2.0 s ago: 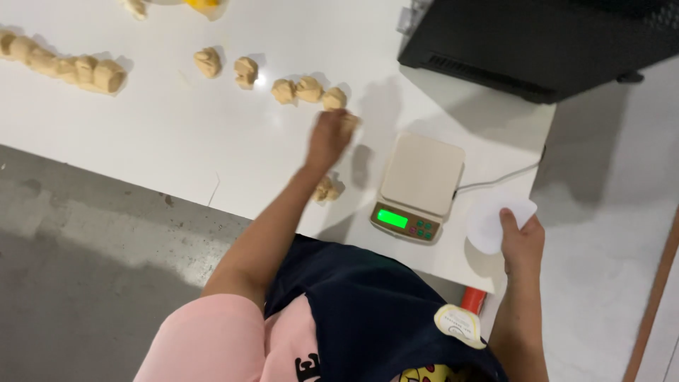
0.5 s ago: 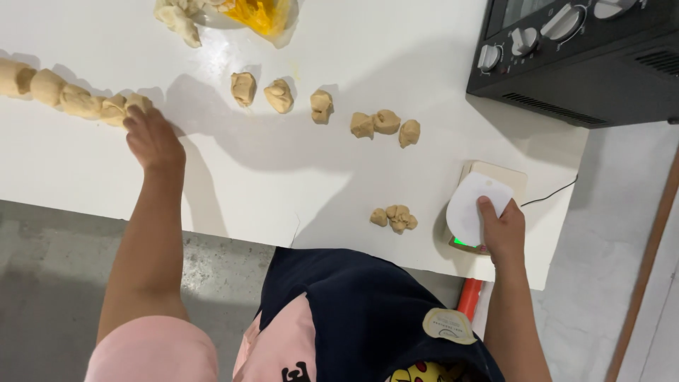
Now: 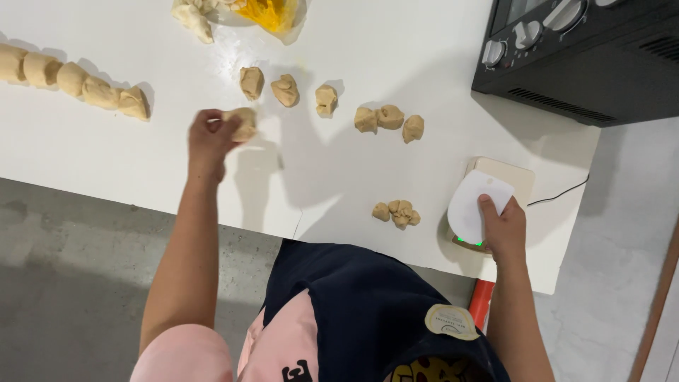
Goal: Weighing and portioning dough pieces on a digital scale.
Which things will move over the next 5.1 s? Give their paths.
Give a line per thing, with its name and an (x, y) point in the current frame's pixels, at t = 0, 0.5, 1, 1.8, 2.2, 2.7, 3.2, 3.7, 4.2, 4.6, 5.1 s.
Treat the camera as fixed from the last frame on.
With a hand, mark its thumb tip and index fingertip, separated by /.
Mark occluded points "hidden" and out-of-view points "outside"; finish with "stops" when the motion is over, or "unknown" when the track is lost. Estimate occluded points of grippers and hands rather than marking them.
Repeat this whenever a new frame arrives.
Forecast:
white plastic dough scraper: (477, 207) (445, 193) (302, 161) (523, 216) (527, 234) (531, 215) (519, 215) (442, 184) (393, 158) (404, 182) (502, 228)
folded dough piece: (240, 124) (306, 169) (282, 179) (469, 177) (444, 166) (444, 157) (433, 162) (419, 168) stops
left hand: (236, 119)/(227, 115) (300, 163)/(300, 161) (281, 174)/(281, 170) (468, 179)/(467, 157) (415, 143)/(420, 129) (439, 150)/(449, 136) (422, 162)/(427, 156) (365, 157)/(359, 149) (386, 163)/(381, 164) (370, 184)/(365, 179) (392, 172)/(403, 158)
right hand: (485, 195)/(483, 196) (450, 183)/(449, 178) (301, 157)/(302, 155) (537, 206)/(533, 205) (537, 226)/(533, 222) (540, 207)/(538, 201) (528, 206)/(525, 201) (446, 175)/(447, 173) (395, 157)/(400, 152) (405, 184)/(411, 183) (512, 218)/(513, 218)

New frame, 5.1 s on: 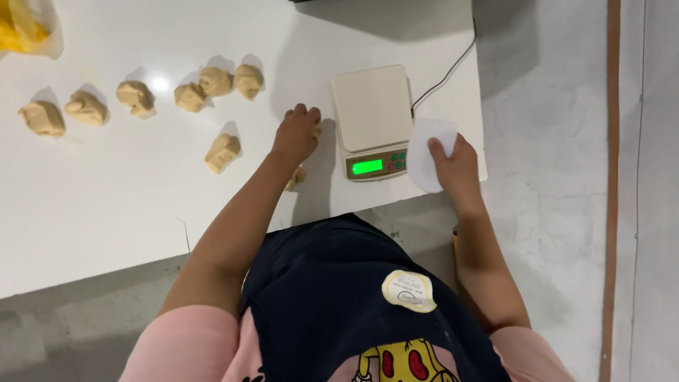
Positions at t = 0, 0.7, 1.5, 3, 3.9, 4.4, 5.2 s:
white plastic dough scraper: (431, 154) (462, 160) (449, 155) (283, 121) (407, 159) (458, 166) (457, 163)
folded dough piece: (316, 129) (359, 110) (351, 108) hidden (307, 128) (291, 122) (343, 115)
left hand: (312, 140)/(317, 121) (330, 139)/(330, 89) (346, 142)/(342, 98) (287, 141)/(277, 119) (279, 162)/(281, 154) (291, 132)/(294, 116) (290, 122)/(274, 89)
right hand: (434, 141)/(440, 139) (468, 147)/(468, 144) (453, 141)/(453, 139) (282, 115)/(288, 112) (406, 146)/(410, 144) (462, 152)/(462, 149) (463, 149)/(459, 146)

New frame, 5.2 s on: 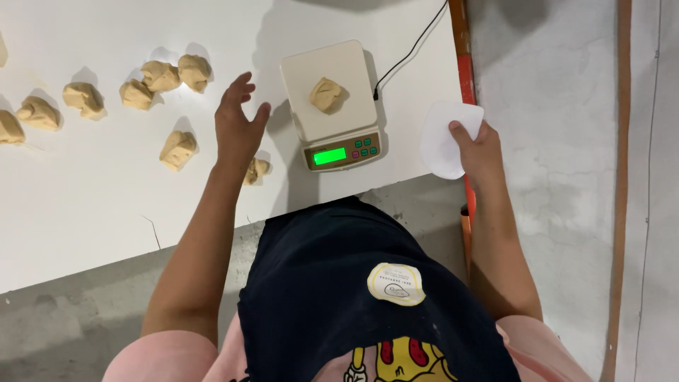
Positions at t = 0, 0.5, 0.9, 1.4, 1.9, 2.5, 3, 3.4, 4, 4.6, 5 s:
white plastic dough scraper: (449, 138) (444, 137) (439, 140) (387, 135) (250, 103) (272, 130) (349, 136) (421, 145) (449, 162) (432, 144) (434, 145)
folded dough piece: (326, 94) (326, 94) (325, 95) (280, 100) (248, 118) (248, 118) (248, 118) (259, 112) (340, 113) stops
left hand: (269, 108)/(248, 74) (282, 117)/(266, 82) (311, 102)/(303, 86) (276, 103)/(272, 102) (253, 123)/(252, 118) (258, 125)/(259, 126) (269, 114)/(261, 107) (272, 118)/(273, 103) (296, 91)/(284, 69) (265, 151)/(253, 164) (295, 120)/(287, 104)
right hand: (453, 122)/(452, 120) (446, 123)/(445, 119) (439, 125)/(439, 122) (387, 118)/(389, 116) (249, 108)/(257, 98) (275, 127)/(282, 124) (343, 120)/(353, 119) (422, 130)/(426, 127) (455, 149)/(456, 145) (436, 131)/(436, 131) (439, 133)/(439, 132)

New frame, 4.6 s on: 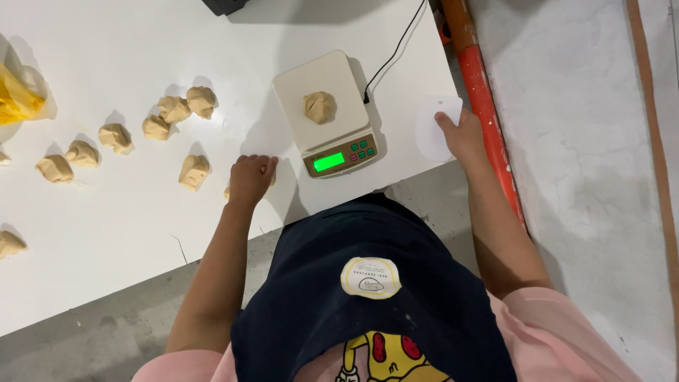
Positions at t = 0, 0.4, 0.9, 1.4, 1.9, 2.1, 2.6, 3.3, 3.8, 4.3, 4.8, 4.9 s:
white plastic dough scraper: (437, 127) (439, 127) (365, 117) (314, 99) (370, 100) (416, 96) (419, 108) (322, 89) (378, 90) (459, 88) (458, 92) (452, 96)
folded dough piece: (319, 107) (319, 107) (319, 107) (319, 107) (319, 107) (319, 107) (319, 107) (319, 107) (319, 107) (319, 107) (312, 95) (309, 99)
left hand: (274, 159)/(266, 173) (294, 125)/(285, 111) (308, 114)/(303, 117) (301, 121)/(302, 124) (261, 178)/(255, 177) (262, 176)/(258, 175) (310, 119)/(302, 108) (304, 120)/(307, 123) (259, 178)/(257, 175) (281, 133)/(278, 127) (343, 120)/(335, 86) (345, 112)/(340, 84)
right hand: (438, 114)/(440, 114) (441, 115)/(443, 114) (363, 107)/(369, 105) (315, 102)/(321, 97) (367, 87)/(375, 82) (414, 80)/(422, 80) (418, 91)/(424, 91) (323, 92)/(330, 84) (372, 75)/(379, 71) (459, 71)/(460, 66) (454, 76)/(458, 71) (449, 80)/(453, 74)

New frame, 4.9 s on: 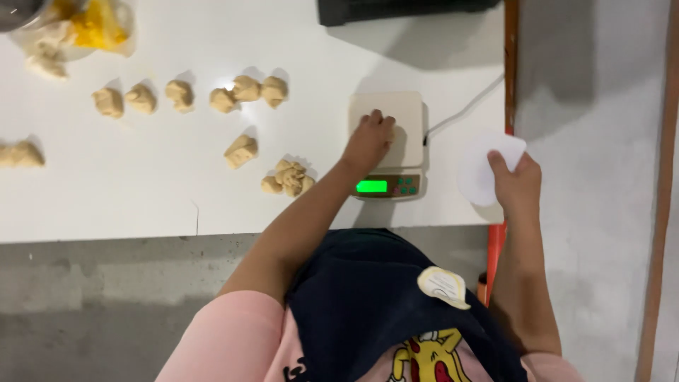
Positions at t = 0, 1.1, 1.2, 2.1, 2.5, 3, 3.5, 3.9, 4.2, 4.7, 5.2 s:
white plastic dough scraper: (490, 167) (470, 169) (469, 170) (453, 176) (456, 176) (457, 176) (443, 170) (440, 176) (432, 177) (395, 170) (344, 149)
folded dough piece: (387, 132) (102, 139) (85, 131) (111, 111) (117, 108) (121, 103) stops
clump of dough scraps: (289, 177) (289, 177) (289, 177) (289, 177) (289, 177) (289, 177) (289, 177) (346, 175) (345, 171) (346, 159) hidden
left hand: (386, 147)/(391, 122) (149, 133)/(137, 135) (134, 124)/(126, 127) (159, 128)/(158, 127) (158, 137)/(156, 130) (169, 161)/(168, 128) (344, 176)/(346, 173) (368, 180)/(356, 153) (352, 170)/(344, 164) (348, 167)/(334, 132) (343, 171)/(343, 160)
right hand: (494, 153)/(496, 149) (472, 152)/(481, 154) (471, 155)/(481, 155) (452, 160)/(463, 161) (455, 161)/(464, 162) (456, 160)/(463, 159) (442, 154)/(446, 154) (439, 161)/(442, 160) (430, 162)/(433, 160) (390, 158)/(397, 153) (349, 153)/(353, 150)

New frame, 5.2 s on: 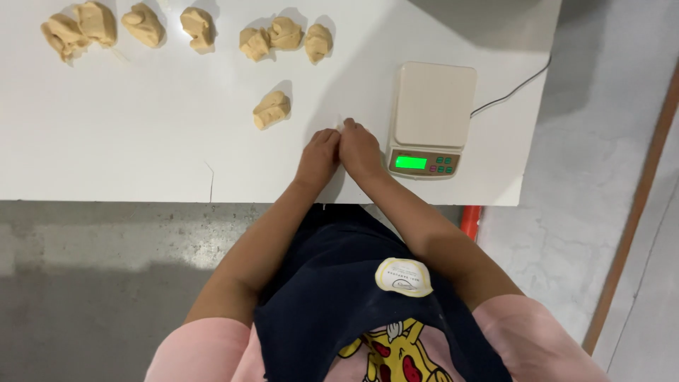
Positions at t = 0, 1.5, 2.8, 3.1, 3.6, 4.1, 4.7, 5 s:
white plastic dough scraper: (339, 127) (490, 172) (502, 162) (474, 161) (362, 151) (341, 132) (484, 177) (490, 185)
clump of dough scraps: hidden (310, 153) (351, 146) (360, 148) (376, 151) (426, 154) stops
lumpy dough piece: hidden (550, 120) (573, 139) stops
left hand: (338, 151)/(340, 140) (413, 124)/(425, 104) (318, 139)/(314, 137) (316, 140)/(306, 137) (323, 143)/(322, 147) (331, 139)/(329, 144) (434, 124)/(429, 122) (428, 122)/(426, 101)
right hand: (346, 133)/(349, 130) (500, 159)/(497, 160) (513, 145)/(509, 145) (485, 146)/(483, 144) (365, 138)/(370, 133) (344, 140)/(351, 130) (495, 167)/(492, 162) (503, 177)/(497, 174)

